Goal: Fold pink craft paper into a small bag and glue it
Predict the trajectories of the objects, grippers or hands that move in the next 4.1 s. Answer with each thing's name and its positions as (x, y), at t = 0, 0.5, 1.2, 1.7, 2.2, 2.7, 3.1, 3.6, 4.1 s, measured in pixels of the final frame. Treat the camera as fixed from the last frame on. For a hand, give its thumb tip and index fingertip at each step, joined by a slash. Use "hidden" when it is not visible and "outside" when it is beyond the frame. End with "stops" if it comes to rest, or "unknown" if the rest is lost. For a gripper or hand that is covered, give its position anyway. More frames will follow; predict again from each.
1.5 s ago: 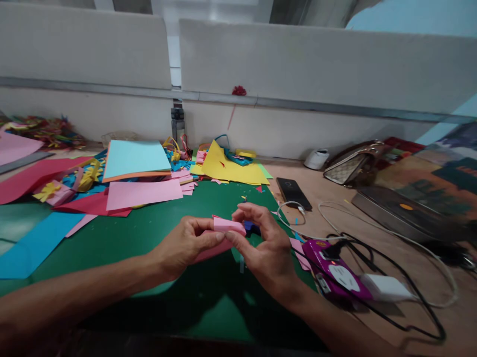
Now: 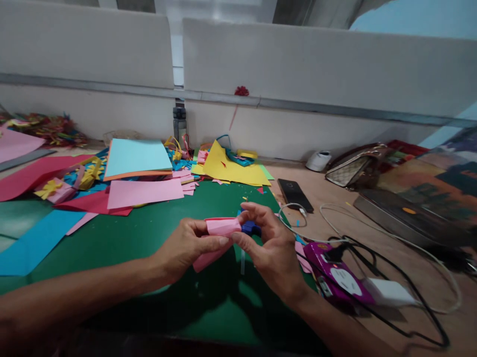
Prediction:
folded pink paper bag: (220, 238) (220, 243) (224, 236) (215, 211) (233, 219) (230, 238) (225, 246) (226, 238) (222, 249)
left hand: (233, 239)/(235, 234) (226, 228)/(215, 249) (227, 233)/(215, 245) (206, 198)/(204, 202) (221, 219)/(225, 211) (217, 248)/(216, 257) (214, 262)/(219, 251) (232, 281)/(210, 274) (217, 273)/(221, 278)
right hand: (234, 230)/(241, 208) (240, 221)/(246, 202) (245, 216)/(249, 201) (225, 245)/(223, 232) (246, 210)/(254, 225) (242, 217)/(243, 200) (237, 227)/(238, 203) (238, 224)/(238, 202) (237, 245)/(222, 229)

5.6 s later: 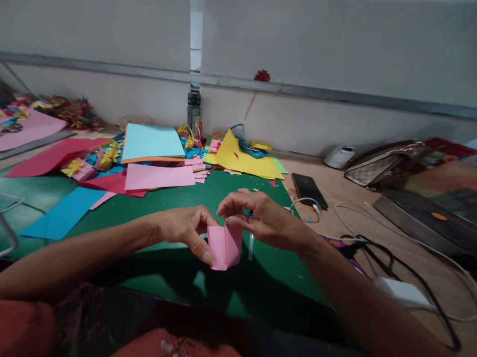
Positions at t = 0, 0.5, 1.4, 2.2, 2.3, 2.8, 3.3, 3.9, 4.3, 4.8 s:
folded pink paper bag: (224, 245) (224, 245) (222, 249) (222, 254) (222, 253) (221, 254) (218, 208) (215, 202) (225, 201) (216, 212)
left hand: (212, 266)/(220, 257) (217, 253)/(216, 251) (212, 261)/(216, 255) (215, 268)/(219, 262) (213, 271)/(219, 262) (230, 240)/(208, 254) (222, 203)/(222, 220) (214, 196)/(220, 214) (209, 200)/(204, 193) (204, 213)/(206, 216)
right hand: (230, 217)/(221, 220) (230, 218)/(225, 227) (229, 226)/(237, 231) (222, 228)/(223, 231) (222, 228)/(222, 233) (222, 225)/(222, 232) (231, 197)/(226, 194) (226, 214)/(225, 200) (235, 213)/(235, 199) (226, 220)/(226, 206)

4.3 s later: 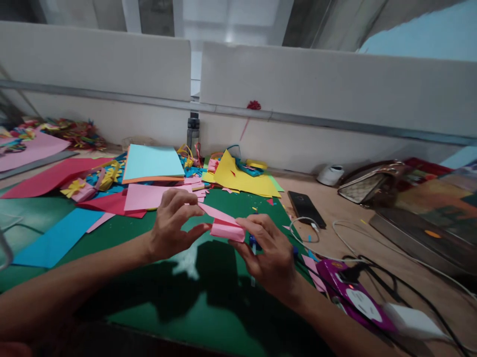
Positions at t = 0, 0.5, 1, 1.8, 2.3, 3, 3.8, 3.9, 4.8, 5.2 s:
folded pink paper bag: (224, 224) (216, 236) (213, 226) (217, 230) (222, 231) (220, 231) (215, 242) (215, 245) stops
left hand: (209, 223)/(204, 217) (205, 237)/(207, 240) (205, 240)/(211, 234) (223, 251)/(219, 252) (224, 249)/(220, 247) (211, 247)/(215, 243) (209, 242)/(210, 243) (209, 240)/(210, 243) (210, 251)/(211, 249) (211, 251)/(212, 249)
right hand: (235, 237)/(234, 223) (226, 244)/(226, 230) (211, 264)/(224, 272) (241, 252)/(230, 267) (240, 250)/(231, 265) (240, 237)/(238, 243) (225, 250)/(222, 237) (225, 249)/(222, 241) (238, 240)/(230, 242) (234, 242)/(232, 248)

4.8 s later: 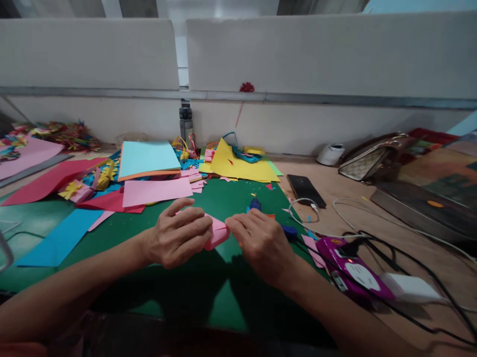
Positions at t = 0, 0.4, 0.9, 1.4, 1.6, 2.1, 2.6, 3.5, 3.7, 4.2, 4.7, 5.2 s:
folded pink paper bag: (215, 232) (215, 231) (214, 228) (216, 221) (213, 221) (215, 220) (218, 221) (217, 224) (217, 226) (210, 220) (212, 227) (206, 228)
left hand: (206, 237)/(208, 236) (207, 237)/(209, 235) (208, 219)/(210, 221) (205, 226)/(211, 220) (206, 230)/(212, 222) (208, 230)/(215, 222) (207, 230)/(215, 221) (204, 217)/(209, 215) (205, 218)/(211, 219) (202, 209)/(208, 209) (209, 216)/(212, 218) (204, 215)/(206, 221)
right hand: (235, 224)/(227, 227) (232, 227)/(230, 233) (237, 223)/(234, 228) (216, 242)/(224, 237) (219, 237)/(227, 247) (226, 233)/(233, 253) (229, 233)/(235, 253) (220, 230)/(241, 256) (223, 222)/(235, 256) (235, 239)/(243, 242) (248, 219)/(244, 217) (214, 224)/(211, 223)

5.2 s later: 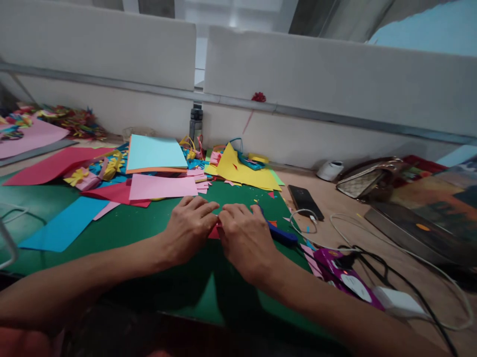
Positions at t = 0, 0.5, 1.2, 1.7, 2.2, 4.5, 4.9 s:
folded pink paper bag: (215, 229) (212, 227) (225, 227) (225, 225) (224, 226) (222, 234) (223, 227)
blue hot glue gun: (273, 230) (273, 230) (273, 230) (317, 237) (301, 250) (280, 251) (294, 248)
right hand: (223, 226)/(220, 224) (224, 219)/(218, 221) (286, 235)/(268, 223) (304, 256)/(296, 255) (291, 268)/(282, 238) (293, 319)/(279, 277) (296, 271)/(287, 238)

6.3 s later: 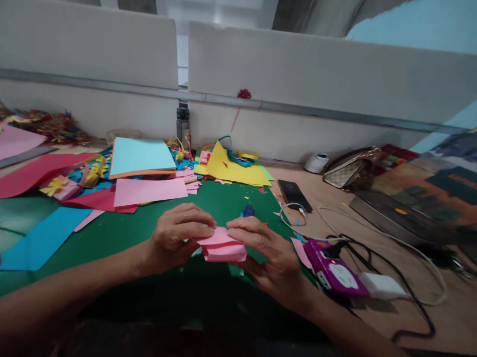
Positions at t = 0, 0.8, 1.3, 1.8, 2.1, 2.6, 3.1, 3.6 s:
folded pink paper bag: (223, 246) (221, 249) (220, 251) (216, 250) (215, 253) (216, 255) (218, 252) (214, 247)
left hand: (211, 239)/(218, 236) (213, 243)/(215, 241) (211, 245)/(215, 248) (210, 247)/(216, 249) (209, 247)/(214, 251) (208, 250)/(213, 251) (207, 244)/(214, 246) (212, 247)/(218, 248)
right hand: (231, 257)/(227, 235) (231, 259)/(225, 241) (231, 259)/(223, 246) (231, 256)/(220, 247) (229, 258)/(221, 249) (230, 264)/(231, 262) (229, 255)/(223, 244) (229, 251)/(218, 243)

